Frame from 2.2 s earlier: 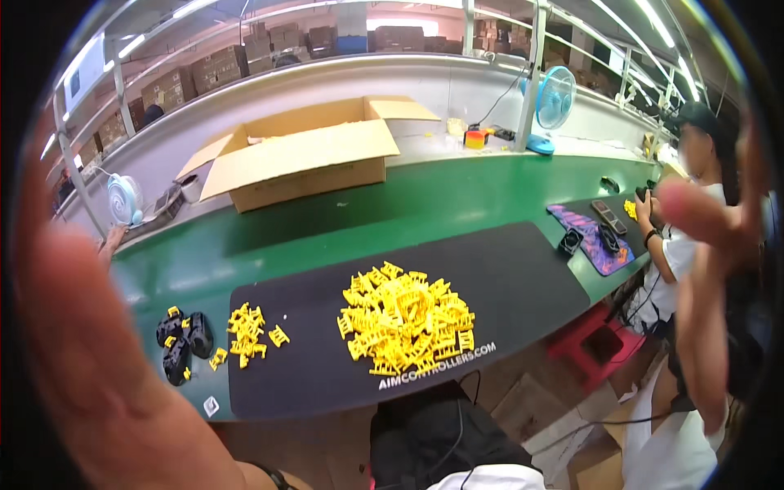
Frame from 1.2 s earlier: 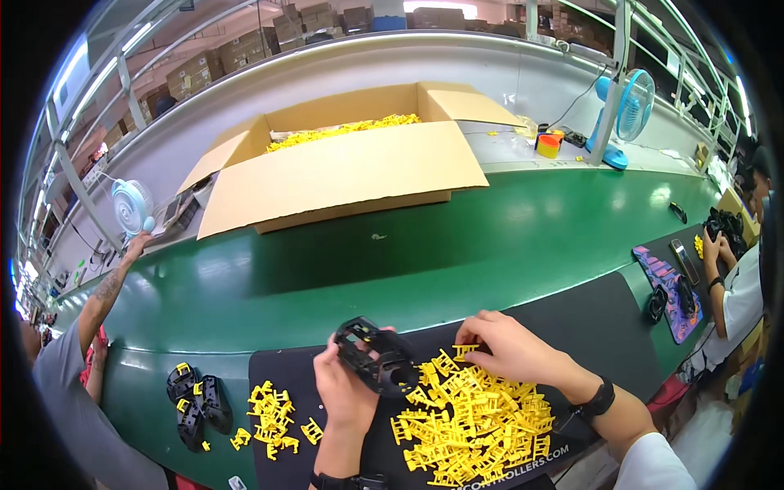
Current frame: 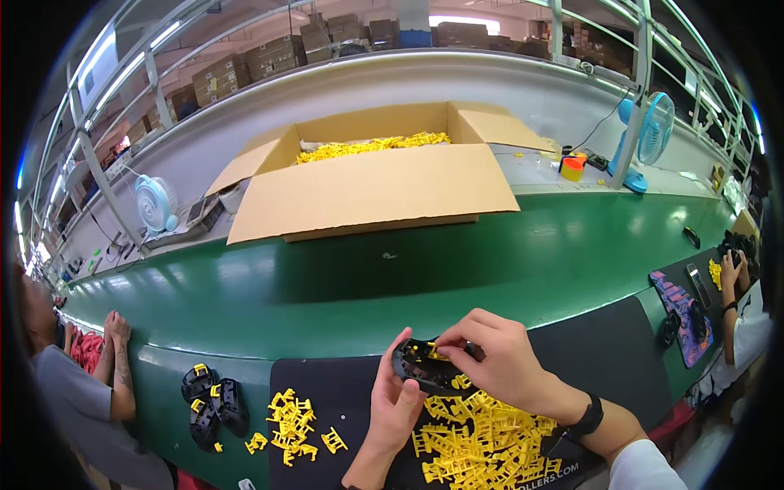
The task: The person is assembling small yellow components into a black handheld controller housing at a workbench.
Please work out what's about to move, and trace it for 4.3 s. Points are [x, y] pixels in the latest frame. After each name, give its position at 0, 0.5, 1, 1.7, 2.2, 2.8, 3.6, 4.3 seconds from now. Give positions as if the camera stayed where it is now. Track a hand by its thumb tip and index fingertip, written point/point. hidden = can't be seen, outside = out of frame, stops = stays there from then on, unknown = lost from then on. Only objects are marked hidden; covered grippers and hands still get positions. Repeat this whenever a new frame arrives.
black mouse-shaped housing: [431, 366] [420, 382] [419, 386] [417, 387] [405, 390] [413, 377] [411, 336] [399, 319]
small yellow button piece: [437, 352] [432, 376] [429, 373] [431, 378] [428, 384] [424, 392] [410, 337] [410, 329]
left hand: [412, 379]/[406, 331] [370, 361]/[411, 332] [370, 357]/[424, 337] [394, 354]/[437, 361] [375, 358]/[426, 382] [373, 367]/[405, 349] [406, 363]/[385, 332] [400, 334]/[375, 314]
right hand: [448, 350]/[448, 344] [431, 375]/[440, 358] [427, 388]/[438, 366] [446, 408]/[432, 402] [433, 414]/[427, 404] [422, 359]/[415, 379] [436, 317]/[420, 323] [545, 315]/[543, 309]

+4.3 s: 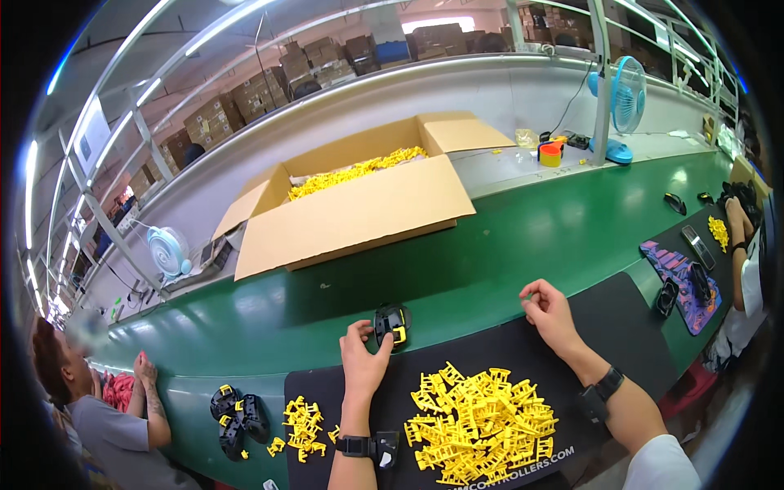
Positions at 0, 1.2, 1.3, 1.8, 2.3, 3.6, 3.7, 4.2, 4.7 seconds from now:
black mouse-shaped housing: [391, 326] [379, 329] [380, 329] [374, 329] [366, 328] [332, 339] stops
small yellow button piece: [402, 333] [385, 340] [384, 342] [376, 341] [366, 340] [294, 353] stops
left hand: [392, 339]/[370, 324] [389, 343]/[383, 324] [388, 344]/[383, 325] [377, 344]/[371, 320] [371, 340]/[357, 311] [404, 341]/[404, 346] [400, 338]/[399, 353] [399, 340]/[399, 348] [385, 343]/[381, 363]
right hand: [526, 304]/[525, 299] [518, 312]/[515, 310] [516, 313]/[514, 312] [517, 312]/[513, 311] [516, 312]/[512, 311] [517, 312]/[514, 311] [517, 312]/[514, 312] [515, 311]/[511, 302] [563, 276]/[569, 285]

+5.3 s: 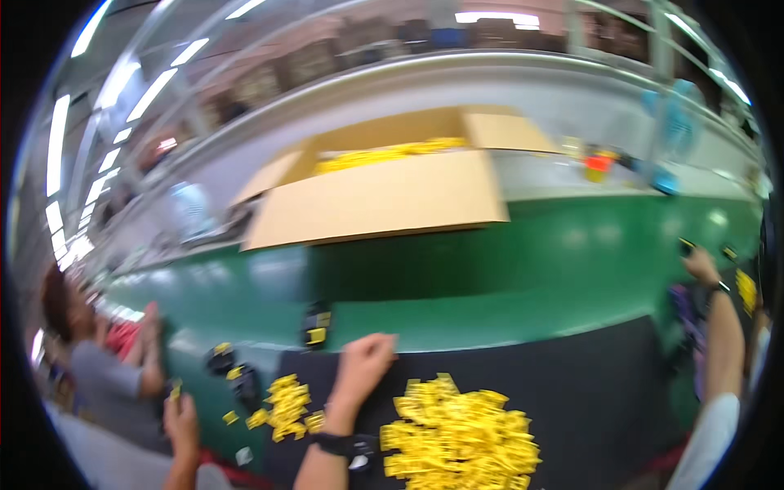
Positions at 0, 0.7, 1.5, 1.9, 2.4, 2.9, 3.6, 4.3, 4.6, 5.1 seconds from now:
black mouse-shaped housing: [687, 249] [656, 244] [320, 367] [323, 349] [362, 366] [355, 370] [348, 369] [334, 381] [338, 375] [349, 339]
small yellow button piece: hidden hidden hidden [423, 369] [412, 343] [407, 350] [398, 359] [394, 361] [395, 352] hidden
left hand: [391, 337]/[389, 355] [388, 341]/[384, 360] [350, 327]/[367, 323] [334, 331]/[359, 308] [397, 370]/[399, 325] [372, 350]/[396, 312] [359, 330]/[401, 316] [368, 329]/[405, 345] [362, 335]/[400, 338] [383, 345]/[345, 299]
right hand: [683, 258]/[690, 255] [655, 257]/[666, 243] [412, 352]/[429, 351] [428, 362]/[429, 354] [420, 339]/[423, 333] [415, 344]/[419, 335] [402, 378]/[400, 343] [414, 394]/[397, 383] [410, 387]/[395, 377] [439, 362]/[434, 333]

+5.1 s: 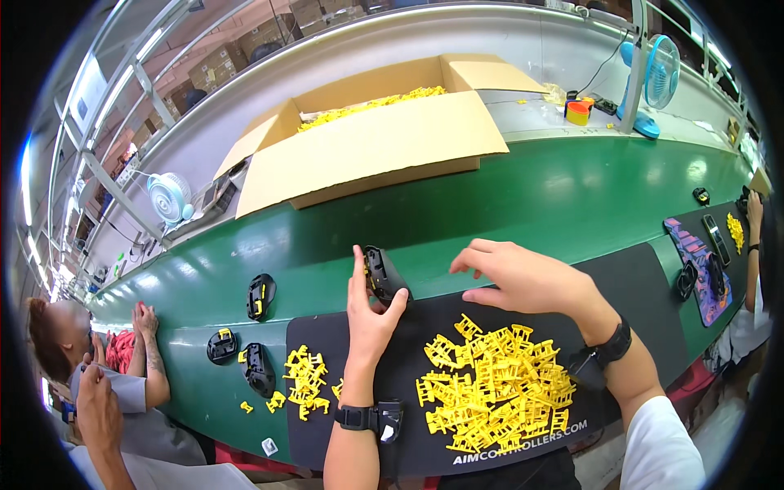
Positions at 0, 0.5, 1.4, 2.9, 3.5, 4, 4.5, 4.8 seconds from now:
black mouse-shaped housing: [383, 277] [388, 269] [386, 268] [309, 289] stops
small yellow button piece: hidden hidden hidden hidden [465, 312] [455, 304] stops
left hand: [403, 291]/[355, 248] [398, 282]/[348, 255] [390, 293]/[383, 278] [396, 290]/[393, 287] [449, 316]/[444, 309] [456, 317]/[442, 295] [457, 309]/[452, 297] [456, 309]/[450, 301]
right hand: [469, 297]/[460, 268] [484, 313]/[483, 293] [484, 319]/[487, 300] [482, 323]/[484, 306] [469, 318]/[464, 306] [457, 300]/[457, 286] [464, 297]/[460, 283] [466, 300]/[469, 286]

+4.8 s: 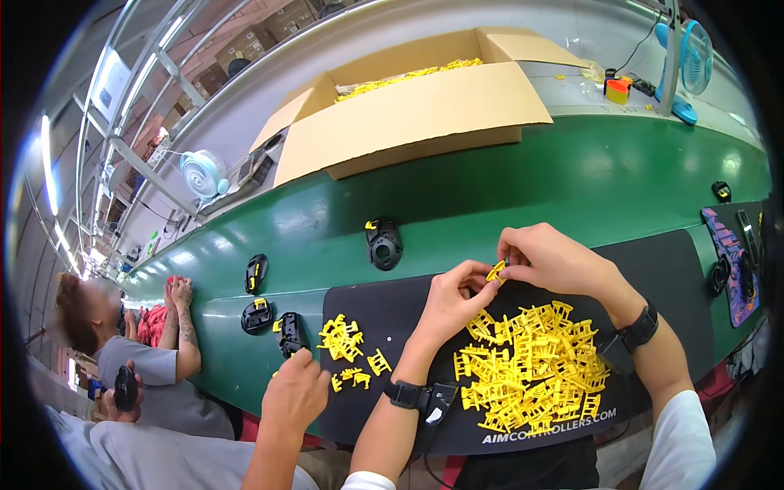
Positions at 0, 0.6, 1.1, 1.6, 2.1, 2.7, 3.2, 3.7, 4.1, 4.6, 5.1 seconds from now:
small yellow button piece: [496, 271] [484, 268] [491, 267] [492, 266] [495, 261] [653, 454] outside outside [594, 485] [649, 331] [598, 243]
left hand: [496, 282]/[491, 273] [489, 279]/[485, 270] [483, 273]/[483, 266] [486, 273]/[486, 267] [482, 273]/[476, 251] [447, 377]/[442, 377] [379, 352]/[374, 358] outside outside [468, 469]/[461, 467] [447, 436]/[450, 436]
right hand: [507, 272]/[511, 258] [499, 274]/[502, 260] [502, 279]/[505, 265] [505, 277]/[508, 264] [503, 268]/[503, 257] [661, 457]/[651, 442] outside outside outside/[601, 476] [649, 322]/[648, 328] [602, 234]/[600, 243]

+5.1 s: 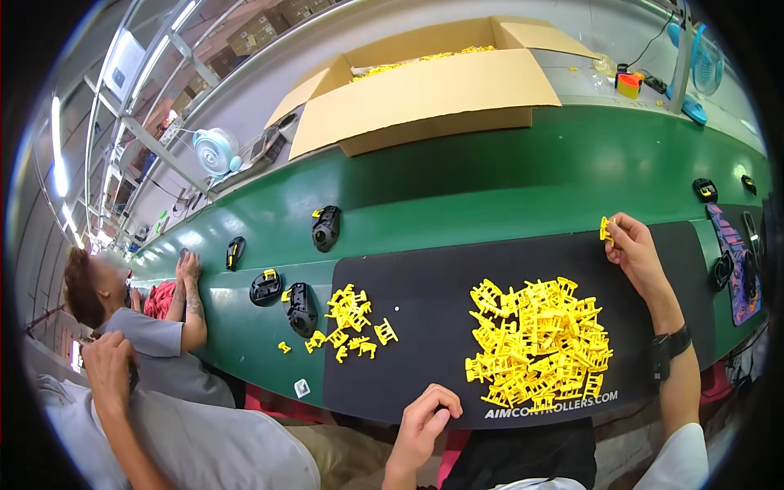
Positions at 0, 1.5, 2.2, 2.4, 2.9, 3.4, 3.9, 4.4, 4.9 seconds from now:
black mouse-shaped housing: [704, 190] [704, 190] [641, 189] [575, 194] [494, 212] [473, 214] [471, 206] [502, 243] [506, 240]
small yellow button piece: [605, 229] [659, 202] [628, 187] [586, 190] [512, 208] [488, 208] [493, 218] [506, 235] [505, 236]
left hand: [452, 410]/[454, 411] [451, 246]/[449, 258] [472, 251]/[469, 262] [490, 254]/[490, 248] [486, 250]/[475, 198] [461, 232]/[449, 210] [462, 236]/[442, 199] [485, 270]/[480, 231] [489, 268]/[484, 230]
right hand: [609, 221]/[607, 230] [661, 201]/[665, 203] [629, 187]/[633, 187] [590, 190]/[592, 189] [516, 201]/[516, 208] [491, 206]/[492, 209] [497, 211]/[497, 217] [513, 231]/[516, 223] [515, 235]/[517, 228]

